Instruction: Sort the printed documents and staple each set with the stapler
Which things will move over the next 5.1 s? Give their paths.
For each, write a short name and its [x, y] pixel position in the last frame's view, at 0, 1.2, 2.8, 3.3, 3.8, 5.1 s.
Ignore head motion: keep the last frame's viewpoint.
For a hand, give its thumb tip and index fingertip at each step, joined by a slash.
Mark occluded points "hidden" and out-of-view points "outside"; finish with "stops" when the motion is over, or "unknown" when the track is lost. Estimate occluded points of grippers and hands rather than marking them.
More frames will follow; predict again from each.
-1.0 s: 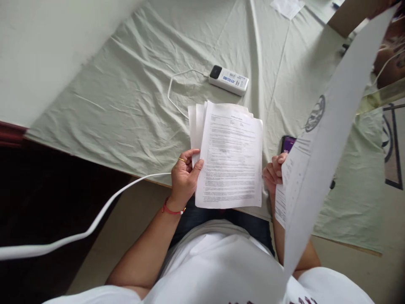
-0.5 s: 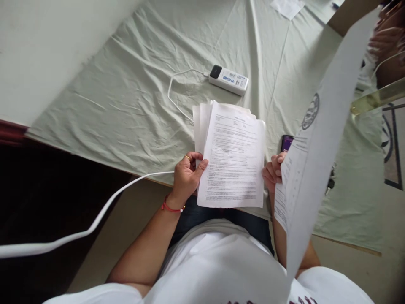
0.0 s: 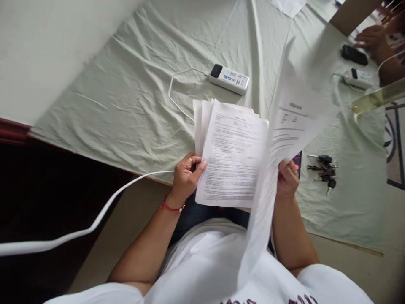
stack of printed documents: [231, 155] [231, 156] [226, 149] [227, 150] [230, 152] [239, 151]
left hand: [206, 162]/[206, 166] [200, 158]/[193, 164] [199, 156]/[196, 161] [200, 157]/[196, 160] [201, 158]/[197, 163] [201, 159]/[201, 158]
right hand: [280, 162]/[276, 157] [259, 157]/[260, 159] unknown

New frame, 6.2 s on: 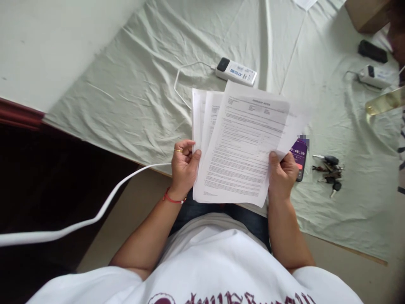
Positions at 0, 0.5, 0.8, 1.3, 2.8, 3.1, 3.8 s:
stack of printed documents: [242, 145] [241, 146] [241, 147] [247, 142] [237, 151] [238, 151] [234, 151]
left hand: [202, 150]/[192, 144] [204, 150]/[193, 144] [204, 152]/[193, 145] [205, 152]/[194, 147] [204, 151]/[200, 142] stops
right hand: [273, 152]/[273, 152] [271, 152]/[270, 151] [275, 151]/[273, 158] [292, 154]/[286, 164] unknown

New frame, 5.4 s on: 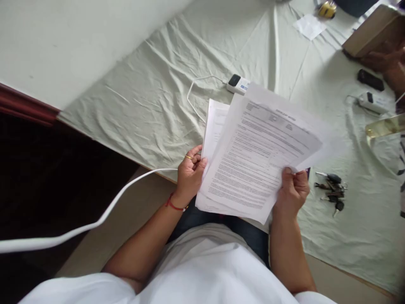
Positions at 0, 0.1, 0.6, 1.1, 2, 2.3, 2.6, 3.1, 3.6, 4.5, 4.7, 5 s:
stack of printed documents: [253, 156] [252, 156] [239, 164] [243, 171] [285, 132] [318, 159] [292, 182] [252, 182] [236, 196] [233, 213] [235, 212] [236, 211]
left hand: [209, 158]/[203, 147] [209, 158]/[203, 148] [210, 161]/[200, 149] [212, 161]/[206, 153] [239, 181]/[235, 174] [241, 178]/[236, 153] [234, 186]/[241, 172] [229, 193]/[235, 171] [217, 170]/[226, 172] [217, 180]/[215, 185] [221, 176]/[219, 181] [222, 174]/[219, 179]
right hand: [286, 168]/[285, 169] [288, 169]/[288, 165] [304, 172]/[296, 172] [273, 167]/[272, 172] [277, 180]/[278, 166] unknown

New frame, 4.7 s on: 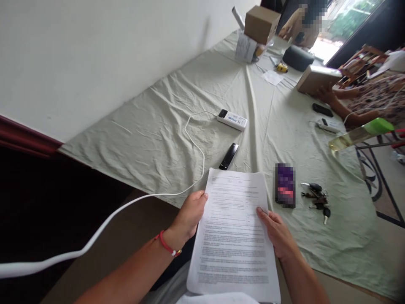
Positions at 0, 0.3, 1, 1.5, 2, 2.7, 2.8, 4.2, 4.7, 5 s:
stack of printed documents: [234, 228] [235, 226] [237, 220] [232, 218] [230, 218] [232, 220] [230, 222] [229, 183] stops
left hand: [218, 192]/[217, 199] [219, 190]/[217, 197] [220, 184]/[217, 193] [218, 183]/[217, 190] [219, 184]/[220, 188] [225, 186]/[222, 195] [223, 188]/[222, 197] [212, 189]/[214, 187] [201, 184]/[205, 186] [206, 185]/[205, 188]
right hand: [254, 208]/[250, 217] [255, 207]/[250, 214] [257, 202]/[254, 210] [256, 154]/[254, 148] [214, 141]/[218, 137] [215, 140]/[215, 143] [224, 132]/[224, 135] [256, 175]/[252, 176] [255, 176]/[254, 182] [255, 175]/[256, 178]

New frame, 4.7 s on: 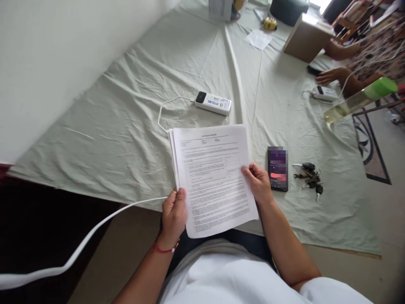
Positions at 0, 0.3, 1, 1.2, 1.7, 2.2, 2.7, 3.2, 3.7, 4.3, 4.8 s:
stack of printed documents: [214, 179] [215, 178] [220, 175] [222, 174] [223, 172] [222, 175] stops
left hand: [184, 187]/[192, 185] [190, 186]/[193, 187] [186, 183]/[190, 192] [187, 184]/[190, 191] [185, 183]/[189, 192] [185, 184]/[190, 191] [189, 185]/[193, 186] [189, 185]/[186, 182] [182, 185]/[178, 182] [191, 187]/[186, 185] [192, 187]/[192, 191]
right hand: [243, 168]/[244, 173] [243, 166]/[246, 168] [253, 165]/[251, 166] [255, 164]/[253, 165] [256, 163]/[254, 166] [253, 163]/[252, 166] [247, 166]/[248, 164] [247, 167]/[246, 168] [248, 166]/[248, 171] stops

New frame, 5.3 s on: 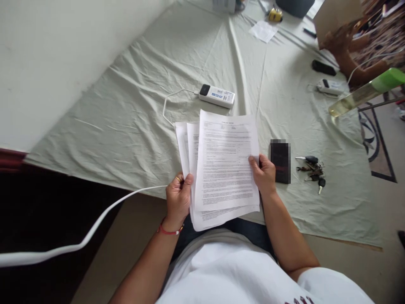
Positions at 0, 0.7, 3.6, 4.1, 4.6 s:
left hand: [193, 175]/[191, 180] [193, 174]/[192, 180] [192, 174]/[189, 178] [197, 177]/[187, 171] [202, 181]/[183, 170]
right hand: [250, 157]/[252, 165] [251, 156]/[250, 161] [264, 157]/[257, 155] [264, 158]/[261, 153] [249, 159]/[249, 164]

